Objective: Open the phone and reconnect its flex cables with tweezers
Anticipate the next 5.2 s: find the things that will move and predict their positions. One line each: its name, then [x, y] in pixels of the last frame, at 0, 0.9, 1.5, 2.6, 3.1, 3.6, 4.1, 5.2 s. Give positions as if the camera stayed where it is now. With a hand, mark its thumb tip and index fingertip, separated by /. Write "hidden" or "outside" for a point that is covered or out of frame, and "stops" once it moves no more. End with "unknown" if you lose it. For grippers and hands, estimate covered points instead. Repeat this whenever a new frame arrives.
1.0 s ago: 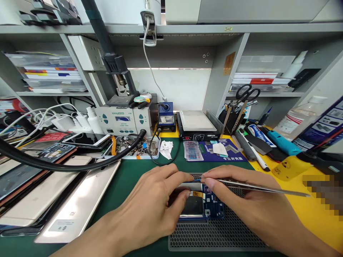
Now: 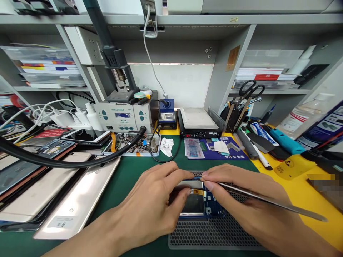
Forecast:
metal tweezers: [263, 199] [263, 192] [261, 191] [258, 192] [260, 199] [242, 207] [222, 212] [225, 212]
left hand: [186, 190]/[198, 181] [185, 191]/[198, 182] [185, 192]/[197, 185] [185, 190]/[191, 189] [185, 193]/[191, 189] [185, 197]/[190, 194] [186, 197]/[192, 194] [186, 196]/[188, 195]
right hand: [210, 184]/[207, 187] [210, 185]/[207, 182] [210, 182]/[207, 182] [208, 183]/[204, 181] [206, 186]/[203, 187] [205, 189]/[199, 186] [205, 198]/[197, 193] [204, 199]/[197, 196]

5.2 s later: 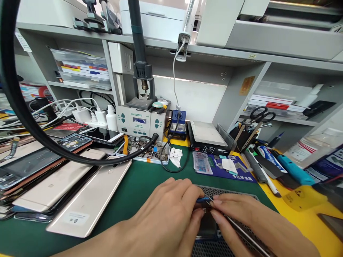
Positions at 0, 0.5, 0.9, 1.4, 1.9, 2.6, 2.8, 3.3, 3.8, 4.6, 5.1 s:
metal tweezers: [244, 233] [243, 231] [259, 236] [256, 238] [250, 239] [269, 236] [274, 232] [273, 234] [273, 235] [276, 239] [274, 238]
left hand: [199, 211]/[200, 210] [198, 212]/[199, 217] [197, 209]/[201, 208] [196, 212]/[202, 205] [197, 210]/[201, 213] [199, 210]/[205, 208] [198, 209]/[205, 210] [200, 211]/[205, 208] [199, 209]/[206, 207] [196, 210]/[203, 209] [197, 210]/[204, 210]
right hand: [222, 217]/[213, 213] [222, 216]/[215, 209] [225, 215]/[220, 206] [221, 217]/[214, 205] [219, 218]/[211, 204] [232, 210]/[224, 204] [236, 207]/[230, 200] [232, 207]/[226, 202] [232, 208]/[226, 203] [232, 211]/[226, 205] [233, 208]/[227, 204]

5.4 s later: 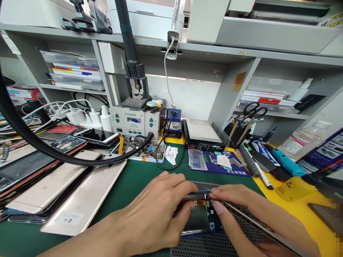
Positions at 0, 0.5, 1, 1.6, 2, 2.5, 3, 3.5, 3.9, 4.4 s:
metal tweezers: [256, 226] [257, 225] [258, 225] [257, 225] [253, 225] [248, 224] [238, 228] stops
right hand: [221, 203]/[216, 198] [221, 200]/[216, 198] [220, 202]/[216, 197] [218, 204]/[212, 200] [215, 204]/[209, 197] [214, 209]/[207, 201] [216, 212]/[204, 208] [218, 216]/[203, 209] [220, 216]/[205, 209] [217, 212]/[203, 206]

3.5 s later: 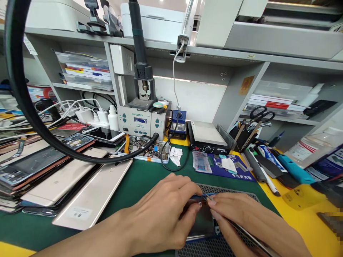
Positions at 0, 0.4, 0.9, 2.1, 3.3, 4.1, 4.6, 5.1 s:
metal tweezers: [245, 232] [246, 233] [247, 234] [248, 234] [260, 226] [269, 224] [268, 224] [274, 225]
left hand: [195, 207]/[204, 204] [195, 207]/[204, 206] [195, 207]/[204, 206] [194, 208]/[203, 204] [197, 213]/[202, 208] [196, 212]/[200, 208] [196, 212]/[201, 206] [197, 214]/[204, 204]
right hand: [226, 219]/[210, 211] [227, 220]/[212, 211] [224, 215]/[210, 208] [225, 219]/[207, 213] [221, 212]/[215, 203] [219, 206]/[215, 196] stops

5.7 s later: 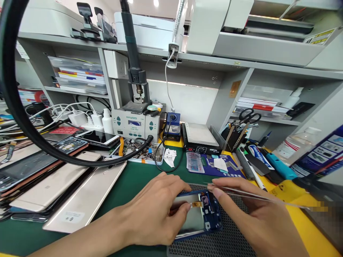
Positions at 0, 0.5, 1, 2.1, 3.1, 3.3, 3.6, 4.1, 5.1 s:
metal tweezers: [258, 198] [248, 184] [250, 184] [258, 216] [255, 221] [254, 221] [253, 220] stops
opened blue phone: [188, 216] [183, 219] [193, 232] [180, 218] [183, 219] [183, 219] [185, 219] stops
left hand: [186, 207]/[194, 197] [182, 204]/[190, 192] [197, 220]/[194, 214] [186, 199]/[188, 199] [186, 202]/[193, 201] [186, 202]/[196, 203] [186, 204]/[196, 202] [186, 205]/[200, 203] [185, 205]/[199, 201]
right hand: [215, 191]/[215, 189] [217, 184]/[213, 183] [221, 183]/[216, 181] [211, 199]/[206, 197] [211, 201]/[207, 199] [211, 203]/[206, 199] [210, 202]/[205, 198] [212, 200]/[205, 197] [214, 201]/[208, 201]

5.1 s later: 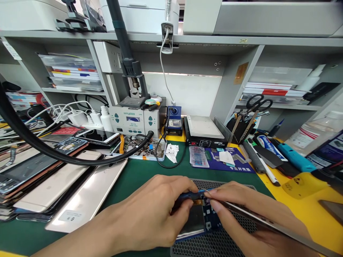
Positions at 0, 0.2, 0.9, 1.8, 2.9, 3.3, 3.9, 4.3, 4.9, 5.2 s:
metal tweezers: [265, 222] [266, 222] [264, 223] [277, 208] [269, 224] [270, 224] [269, 224] [268, 224] [295, 181] [276, 172]
opened blue phone: [190, 220] [191, 220] [191, 220] [189, 222] [191, 222] [191, 221] [191, 222] [191, 222] [187, 207] [192, 208]
left hand: [188, 204]/[203, 199] [188, 204]/[203, 196] [189, 205]/[204, 203] [194, 202]/[209, 195] [188, 204]/[215, 199] [190, 202]/[209, 201] [188, 204]/[204, 208] [188, 205]/[211, 205] [190, 184]/[187, 181] [194, 190]/[203, 175]
right hand: [220, 200]/[213, 200] [218, 200]/[211, 200] [217, 201]/[209, 201] [223, 193]/[217, 194] [221, 201]/[214, 197] [224, 199]/[217, 200] [225, 201]/[216, 202] [222, 200]/[214, 202] [240, 164]/[234, 160] [237, 159]/[228, 161]

